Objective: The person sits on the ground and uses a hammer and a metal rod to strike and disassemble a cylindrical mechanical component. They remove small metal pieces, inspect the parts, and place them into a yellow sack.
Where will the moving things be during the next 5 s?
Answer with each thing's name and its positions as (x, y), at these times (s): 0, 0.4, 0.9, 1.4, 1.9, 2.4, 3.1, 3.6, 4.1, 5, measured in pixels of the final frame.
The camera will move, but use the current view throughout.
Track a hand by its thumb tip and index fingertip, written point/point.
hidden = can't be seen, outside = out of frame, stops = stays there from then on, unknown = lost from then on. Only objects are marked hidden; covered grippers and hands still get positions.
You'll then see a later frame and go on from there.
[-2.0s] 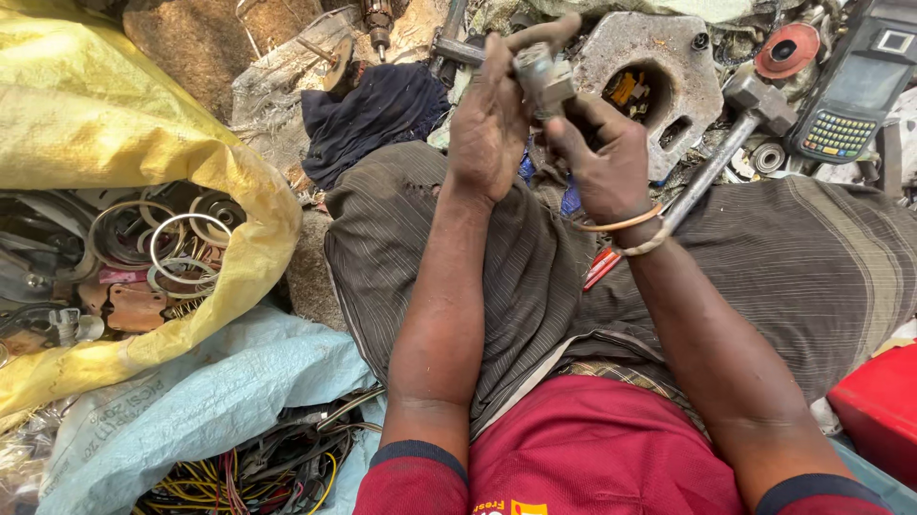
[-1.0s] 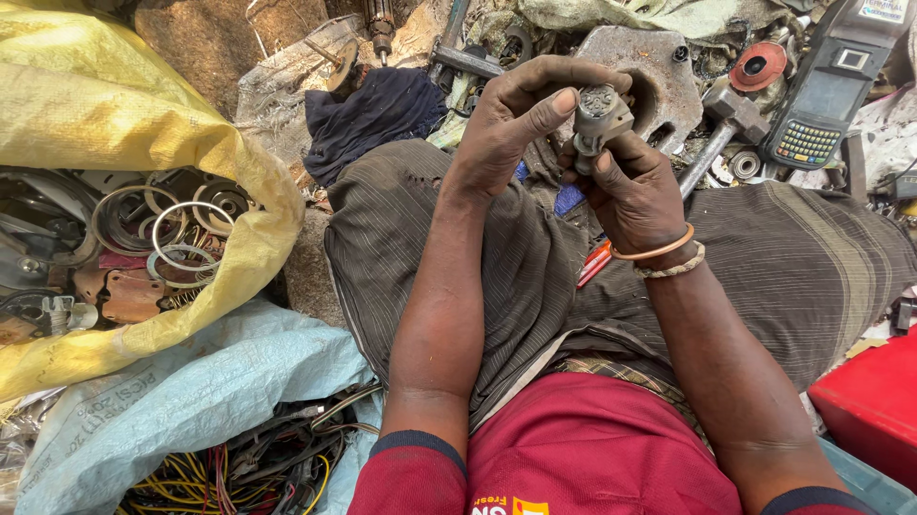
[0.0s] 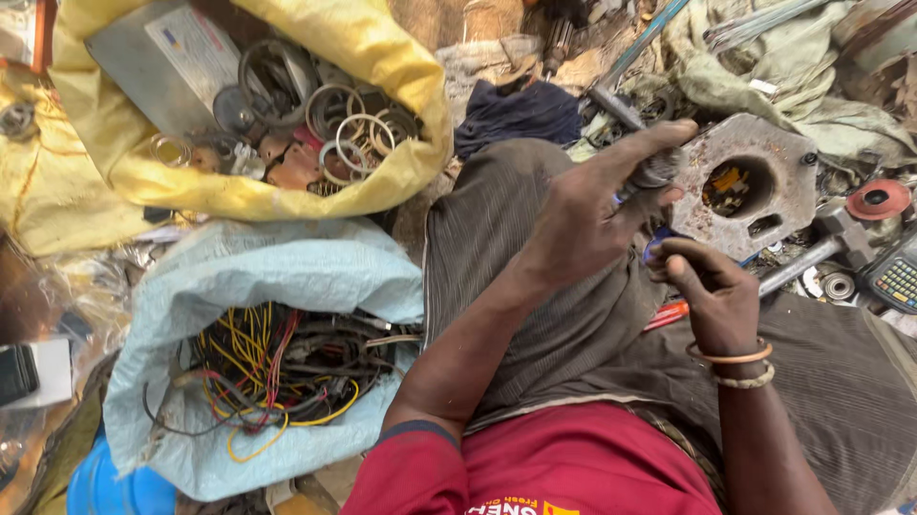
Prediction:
grey cylindrical metal fitting: (655, 172) (714, 194) hidden hidden hidden hidden hidden hidden hidden hidden
red round disc component: (877, 199) (877, 199) (877, 199) (877, 199) (877, 199) (877, 199) (877, 199) (877, 199) (877, 199) (640, 214)
left hand: (679, 186)/(679, 126) (728, 191)/(758, 81) (539, 2)/(526, 10) (535, 15)/(534, 18) (655, 166)/(639, 152) (673, 315)/(648, 279) (686, 214)/(674, 209) (684, 215)/(685, 205) (687, 208)/(680, 203) (697, 158)/(707, 177)
right hand: (673, 262)/(667, 246) (791, 194)/(723, 167) outside (716, 246)/(704, 239) (849, 420)/(873, 400) outside (906, 338)/outside (885, 170)/outside outside (842, 189)/(861, 184)

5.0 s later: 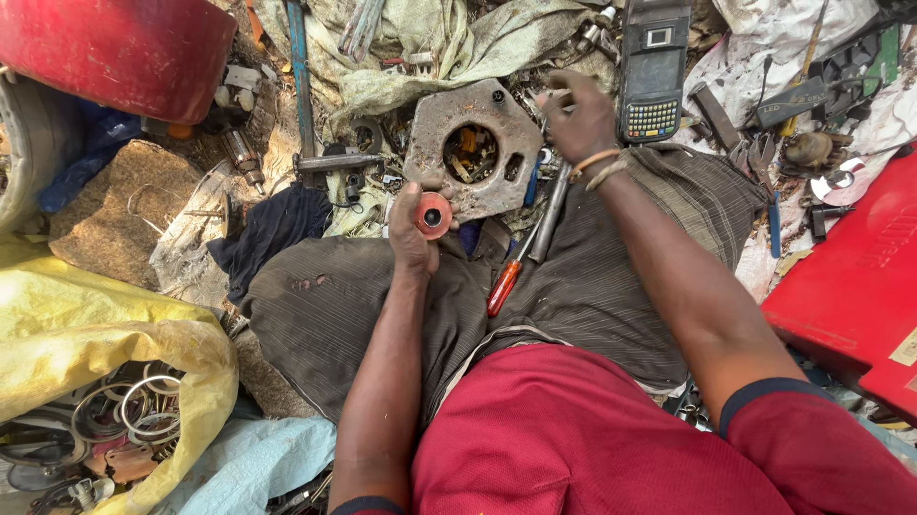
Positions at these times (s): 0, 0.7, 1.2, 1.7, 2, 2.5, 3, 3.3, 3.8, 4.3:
red round disc component: (433, 216) (475, 194) (458, 200) (417, 163) (419, 163) (423, 161) (422, 161) (419, 163) (415, 159) (390, 169)
pale green woven sack: (423, 50) (423, 50) (423, 50) (423, 50) (423, 50) (423, 50) (423, 50) (423, 36) (401, 34) (457, 93)
left hand: (410, 184)/(438, 177) (443, 209)/(449, 175) (471, 236)/(455, 204) (441, 181)/(401, 156) (442, 178)/(402, 152) (442, 179)/(406, 146) (440, 174)/(401, 148) (437, 174)/(398, 148) (432, 167)/(396, 148) (412, 174)/(376, 158)
right hand: (539, 101)/(551, 83) (473, 237)/(475, 189) (510, 221)/(515, 183) (538, 144)/(558, 115) (487, 103)/(492, 103) (587, 124)/(603, 114) (482, 88)/(488, 87) (407, 81)/(394, 64) (467, 36)/(470, 20) (564, 145)/(552, 136)

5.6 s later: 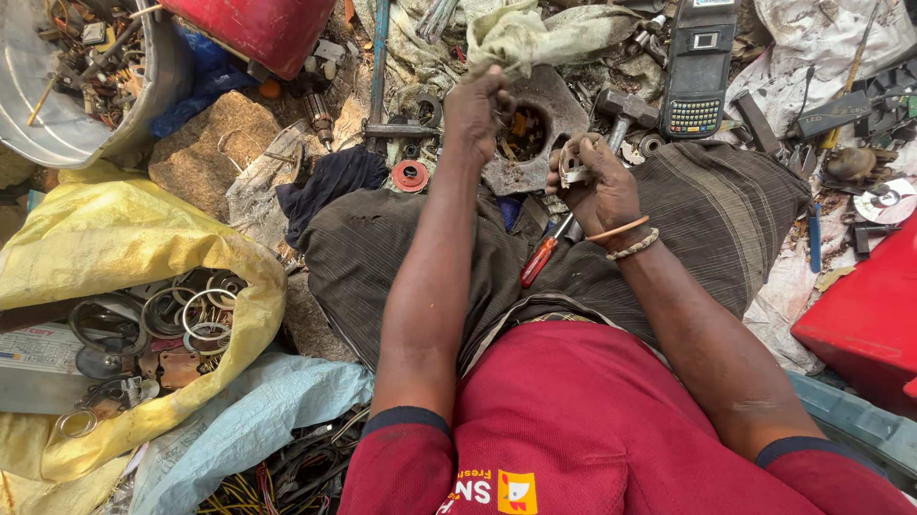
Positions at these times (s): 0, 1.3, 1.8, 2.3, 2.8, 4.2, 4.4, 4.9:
small white and metal switch: (575, 170) (569, 192) (572, 202) (543, 178) (532, 143) (537, 166) (540, 165) (542, 179)
pale green woven sack: (523, 34) (513, 50) stops
left hand: (499, 77)/(495, 63) (419, 129)/(437, 142) (451, 119)/(420, 99) (423, 122)/(427, 126) (442, 120)/(435, 122) (516, 186)/(517, 149) (516, 188)/(518, 155) (527, 198)/(531, 162)
right hand: (590, 137)/(570, 138) (588, 148)/(558, 171) (570, 191)/(556, 184) (585, 130)/(523, 153) (568, 115)/(512, 113) (524, 206)/(545, 136) (531, 201)/(558, 128) (542, 191)/(549, 148)

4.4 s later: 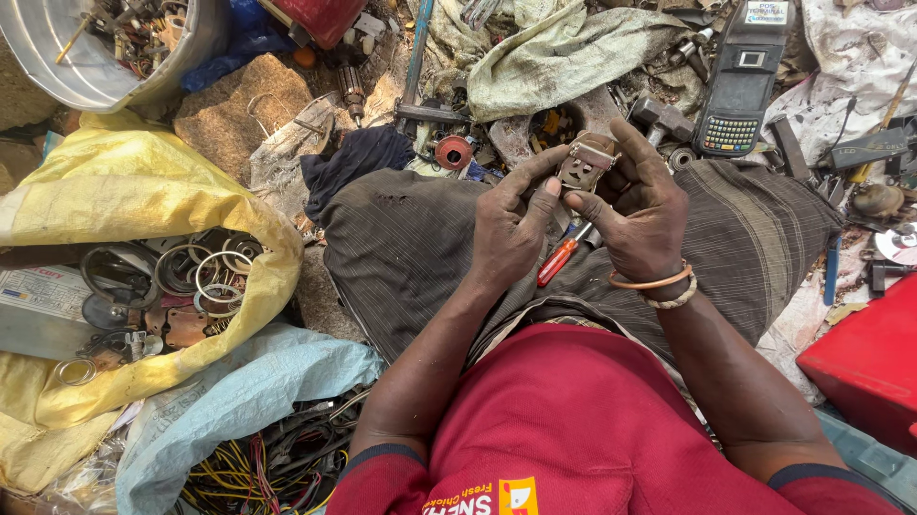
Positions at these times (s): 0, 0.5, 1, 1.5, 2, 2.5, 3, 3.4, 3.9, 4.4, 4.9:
red round disc component: (453, 153) (453, 153) (453, 153) (453, 153) (453, 153) (452, 126) (452, 107) (443, 102) (435, 90) (408, 90) (449, 73)
small white and metal switch: (586, 163) (586, 177) (572, 177) (563, 191) (571, 207) (605, 164) (599, 162) (580, 185) (568, 211) hidden hidden
left hand: (558, 183)/(564, 151) (567, 195)/(580, 159) (560, 185)/(553, 163) (550, 197)/(549, 172) (539, 155)/(525, 133) (466, 146)/(453, 133) (467, 127)/(435, 102) (463, 115)/(435, 98) (468, 98)/(435, 79) (447, 88)/(414, 85) (466, 85)/(460, 63)
right hand: (572, 199)/(610, 127) (583, 190)/(596, 147) (574, 202)/(582, 159) (558, 217)/(566, 171) (582, 185)/(560, 166) (594, 178)/(608, 128) (602, 168)/(596, 136) (608, 157)/(570, 146) (569, 185)/(561, 184) outside (629, 195)/(628, 187)

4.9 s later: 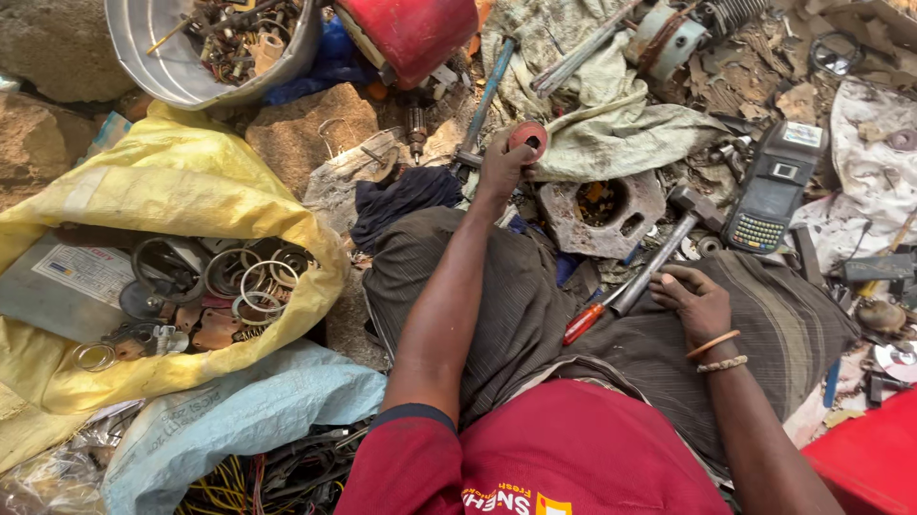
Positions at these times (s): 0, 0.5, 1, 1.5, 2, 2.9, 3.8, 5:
red round disc component: (527, 140) (548, 183) (561, 188) (562, 200) (546, 209) (543, 193) hidden hidden
steel-handled sledge hammer: (662, 255) (673, 250) (681, 252) (691, 264) (632, 278) (635, 194) (637, 292) (637, 292)
rusty pale blue motor: (665, 43) hidden hidden hidden hidden hidden (644, 37) (708, 199)
finned engine cylinder: (734, 13) (734, 13) (734, 13) (734, 13) (734, 13) (734, 13) (734, 13) (732, 46)
left hand: (532, 150)/(526, 128) (554, 200)/(533, 157) (567, 207)/(555, 167) (554, 199)/(551, 176) (549, 223)/(534, 194) (545, 215)/(526, 184) (579, 219)/(570, 170) (578, 219)/(574, 166)
right hand: (665, 277)/(663, 268) (660, 245)/(689, 238) (665, 241)/(682, 237) (680, 255)/(677, 255) (627, 271)/(620, 266) (624, 188)/(620, 190) (640, 72)/outside (710, 80)/(739, 9)

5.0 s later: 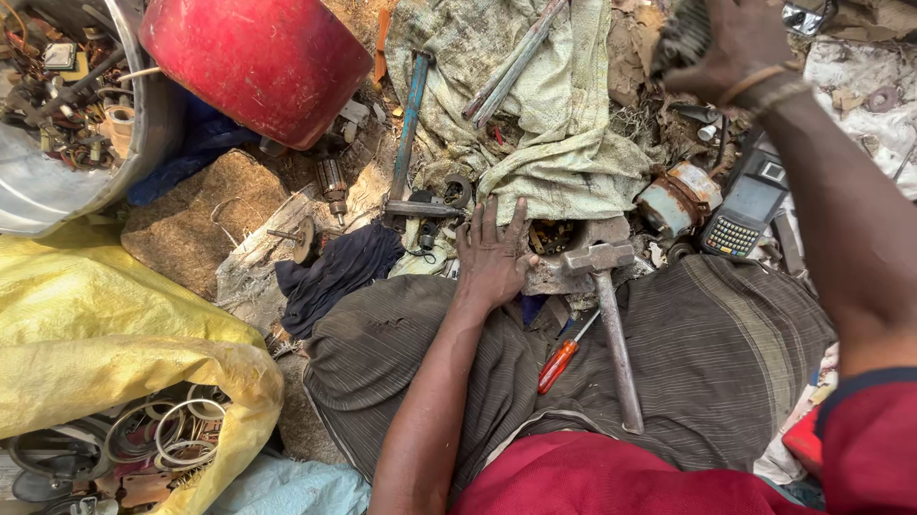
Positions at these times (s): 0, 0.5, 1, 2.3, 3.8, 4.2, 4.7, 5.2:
pale green woven sack: (537, 126) (537, 126) (537, 126) (611, 85) (575, 174) stops
finned engine cylinder: (685, 36) (722, 270) stops
blue and white plastic part: hidden hidden (571, 8) (430, 162) stops
left hand: (536, 256)/(522, 201) (535, 257)/(522, 198) (534, 257)/(522, 200) (529, 264)/(502, 196) (527, 262)/(505, 199) (446, 246)/(441, 232) (463, 254)/(464, 243) (497, 255)/(486, 252)

